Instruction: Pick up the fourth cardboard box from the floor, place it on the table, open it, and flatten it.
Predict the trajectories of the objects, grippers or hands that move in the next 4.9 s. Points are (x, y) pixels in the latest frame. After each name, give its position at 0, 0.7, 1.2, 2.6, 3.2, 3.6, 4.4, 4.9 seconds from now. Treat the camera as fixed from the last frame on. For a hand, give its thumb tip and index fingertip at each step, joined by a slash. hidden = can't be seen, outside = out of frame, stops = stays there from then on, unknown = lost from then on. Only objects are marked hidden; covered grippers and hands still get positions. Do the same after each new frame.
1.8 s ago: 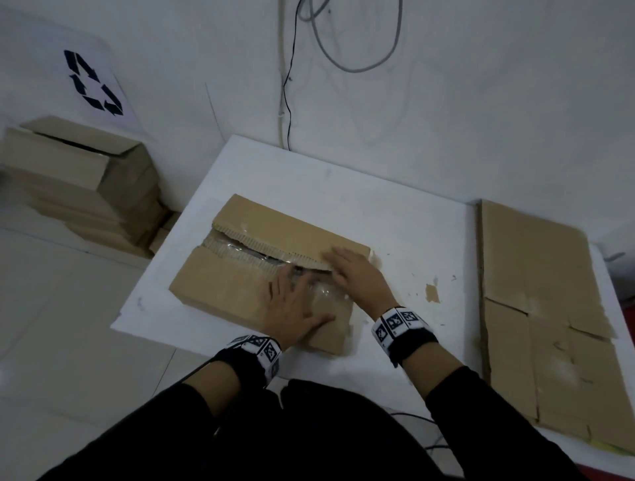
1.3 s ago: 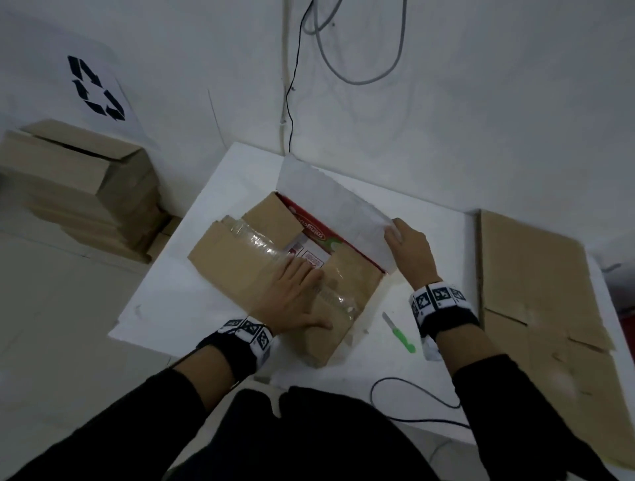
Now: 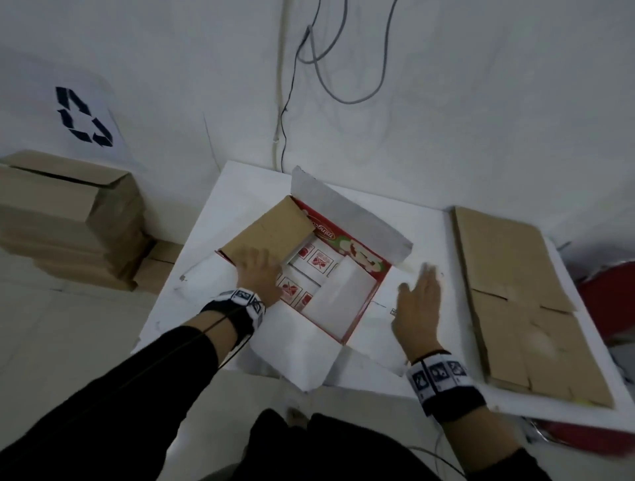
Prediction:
brown cardboard box with red and white printed interior: (313, 276) (312, 273) (302, 240) (335, 241) (319, 222) (306, 237) (309, 244) (308, 248)
left hand: (282, 287)/(278, 265) (268, 236)/(250, 228) (255, 100)/(243, 101) (320, 233)/(312, 247) (304, 210)/(293, 218) (289, 231)/(279, 240) (288, 236)/(289, 248) (338, 240)/(307, 227)
right hand: (402, 313)/(401, 295) (342, 328)/(334, 327) (359, 265)/(364, 295) (360, 250)/(417, 251) (345, 224)/(393, 190) (349, 245)/(342, 240) (321, 244)/(357, 209) (378, 215)/(343, 219)

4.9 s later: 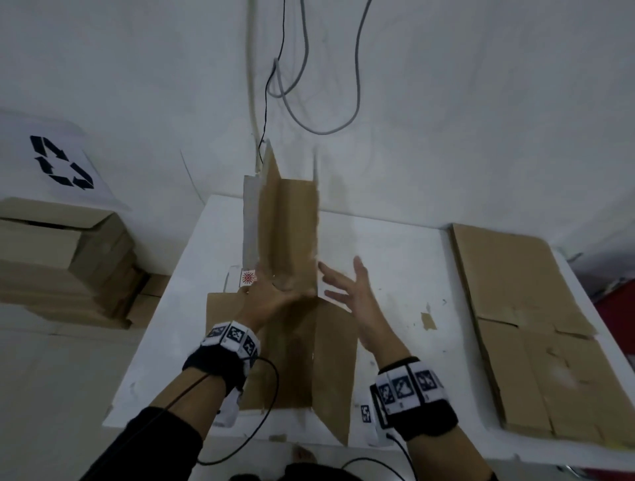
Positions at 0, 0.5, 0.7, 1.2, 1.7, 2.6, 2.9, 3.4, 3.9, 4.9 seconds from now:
brown cardboard box with red and white printed interior: (288, 296) (287, 294) (280, 289) (265, 295) (287, 297) (291, 314) (291, 315) (289, 317) (291, 315) (291, 311)
left hand: (318, 288)/(288, 270) (301, 274)/(259, 259) (290, 270)/(255, 258) (278, 277)/(245, 267) (292, 281)/(272, 290) (292, 377)/(283, 349) (288, 378)/(277, 350) (268, 383)/(256, 359) (280, 304)/(276, 282) (276, 247)/(262, 232)
right hand: (360, 259)/(324, 263) (335, 264)/(322, 280) (315, 258)/(314, 268) (298, 249)/(295, 270) (370, 252)/(358, 260) (308, 370)/(309, 341) (310, 370)/(317, 340) (322, 391)/(326, 368) (314, 296)/(324, 279) (305, 265)/(332, 228)

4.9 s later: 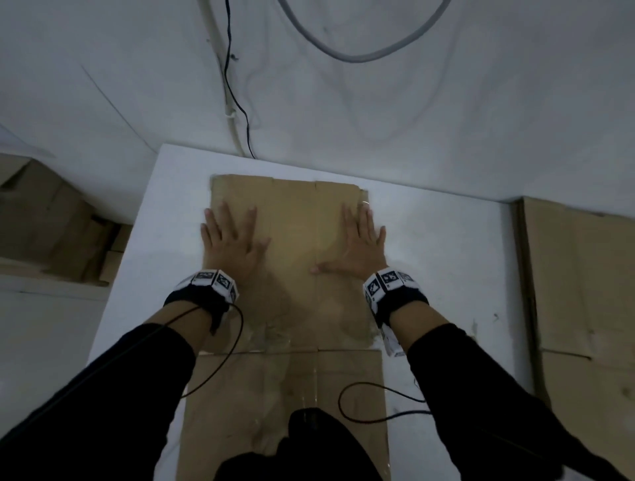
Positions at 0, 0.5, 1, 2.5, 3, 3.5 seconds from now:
brown cardboard box with red and white printed interior: (290, 342) (293, 341) (293, 384) (594, 351) (552, 242) (552, 242)
left hand: (267, 240)/(247, 210) (224, 340)/(197, 328) (202, 395)/(190, 393) (580, 338)/(561, 320) (511, 364)/(522, 357) unknown
right hand: (310, 268)/(351, 206) (363, 335)/(385, 332) (376, 394)/(376, 413) outside outside unknown

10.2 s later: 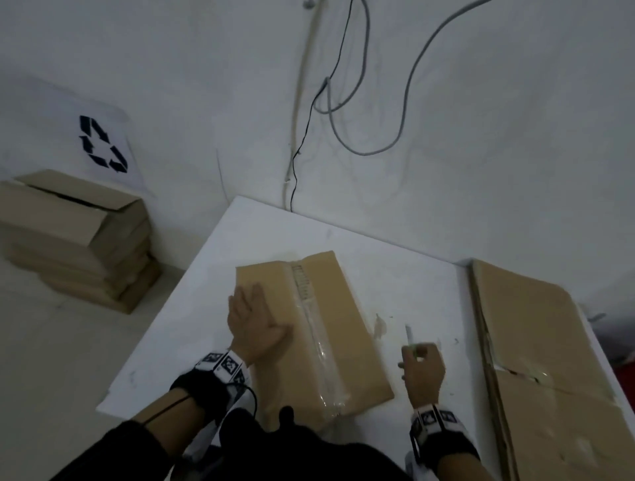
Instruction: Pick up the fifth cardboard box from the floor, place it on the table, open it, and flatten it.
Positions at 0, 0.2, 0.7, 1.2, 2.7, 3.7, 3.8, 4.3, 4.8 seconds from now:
brown cardboard box sealed with clear tape: (313, 337) (309, 337) (300, 333) stops
small knife with green handle: (414, 345) (369, 302) (307, 278) (303, 279) (372, 454) (355, 418) (348, 428) (337, 459) (365, 444)
left hand: (294, 320)/(253, 283) (302, 301)/(279, 269) (293, 298)/(284, 275) (294, 298)/(284, 275) (292, 304)/(284, 275) (303, 438)/(325, 393) (305, 437)/(326, 391) (303, 443)/(321, 393) (317, 415)/(321, 385)
right hand: (405, 351)/(411, 357) (369, 303)/(371, 311) (298, 273)/(305, 280) (296, 275)/(302, 281) (364, 453)/(373, 468) (356, 419)/(354, 427) (348, 427)/(346, 436) (336, 458)/(336, 470) (366, 453)/(361, 453)

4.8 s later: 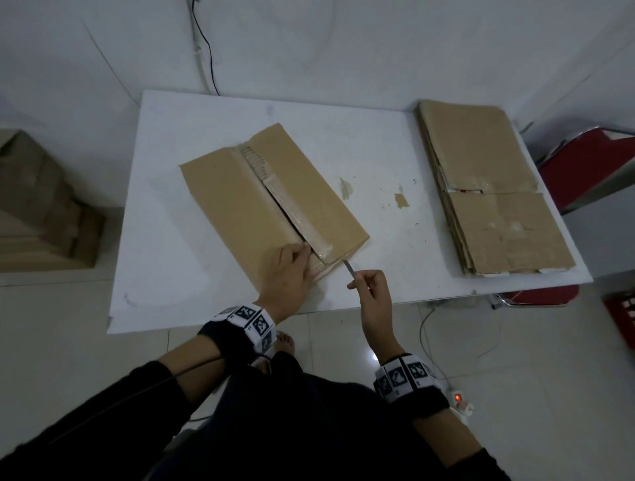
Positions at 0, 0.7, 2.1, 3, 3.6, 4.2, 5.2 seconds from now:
brown cardboard box sealed with clear tape: (275, 208) (275, 211) (270, 224) (271, 224) (274, 224) (270, 229) (267, 230)
small knife with green handle: (356, 277) (344, 285) (383, 205) (366, 207) (371, 223) (370, 238) (367, 239)
left hand: (311, 268)/(307, 246) (313, 272)/(314, 245) (319, 235)/(300, 204) (340, 256)/(329, 216) (342, 257)/(333, 218) (349, 245)/(340, 234) (349, 243)/(340, 234)
right hand: (359, 278)/(355, 279) (335, 280)/(338, 289) (382, 205)/(380, 204) (363, 210)/(357, 212) (365, 229)/(360, 227) (360, 239)/(363, 239) (359, 242)/(362, 242)

